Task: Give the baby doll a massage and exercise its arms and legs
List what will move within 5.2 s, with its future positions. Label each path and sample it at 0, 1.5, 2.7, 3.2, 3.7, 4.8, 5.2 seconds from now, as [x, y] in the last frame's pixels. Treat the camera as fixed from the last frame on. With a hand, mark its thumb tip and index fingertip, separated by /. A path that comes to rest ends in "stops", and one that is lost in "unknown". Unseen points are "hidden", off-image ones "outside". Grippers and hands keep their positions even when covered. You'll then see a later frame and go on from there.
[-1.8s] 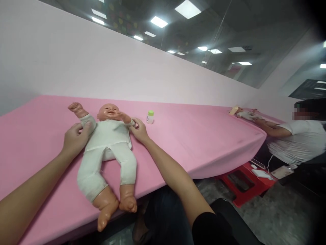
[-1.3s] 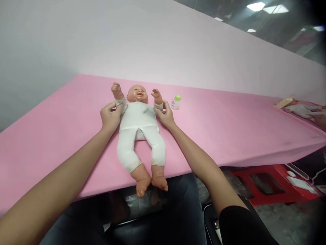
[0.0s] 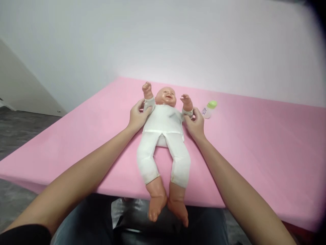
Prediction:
left hand: [151, 108]/[150, 102] [144, 107]/[144, 102] [143, 105]/[145, 101] [143, 106]/[145, 101] [144, 109]/[148, 102] stops
right hand: [186, 115]/[187, 113] [183, 113]/[182, 107] [183, 113]/[182, 108] [182, 114]/[182, 108] [182, 115]/[181, 109] stops

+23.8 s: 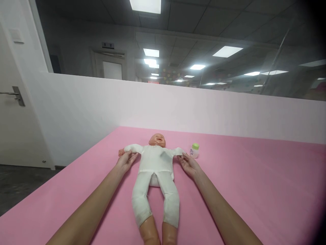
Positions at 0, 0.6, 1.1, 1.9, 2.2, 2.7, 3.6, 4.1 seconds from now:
left hand: [133, 151]/[132, 149] [137, 153]/[138, 157] [137, 178]/[146, 175] [135, 189]/[145, 180] [146, 176]/[155, 163] unknown
right hand: [182, 153]/[183, 152] [181, 154]/[179, 158] [181, 153]/[183, 151] [179, 151]/[177, 149] [181, 149]/[184, 155] [180, 149]/[181, 145] [171, 156]/[169, 153] [173, 154]/[172, 152]

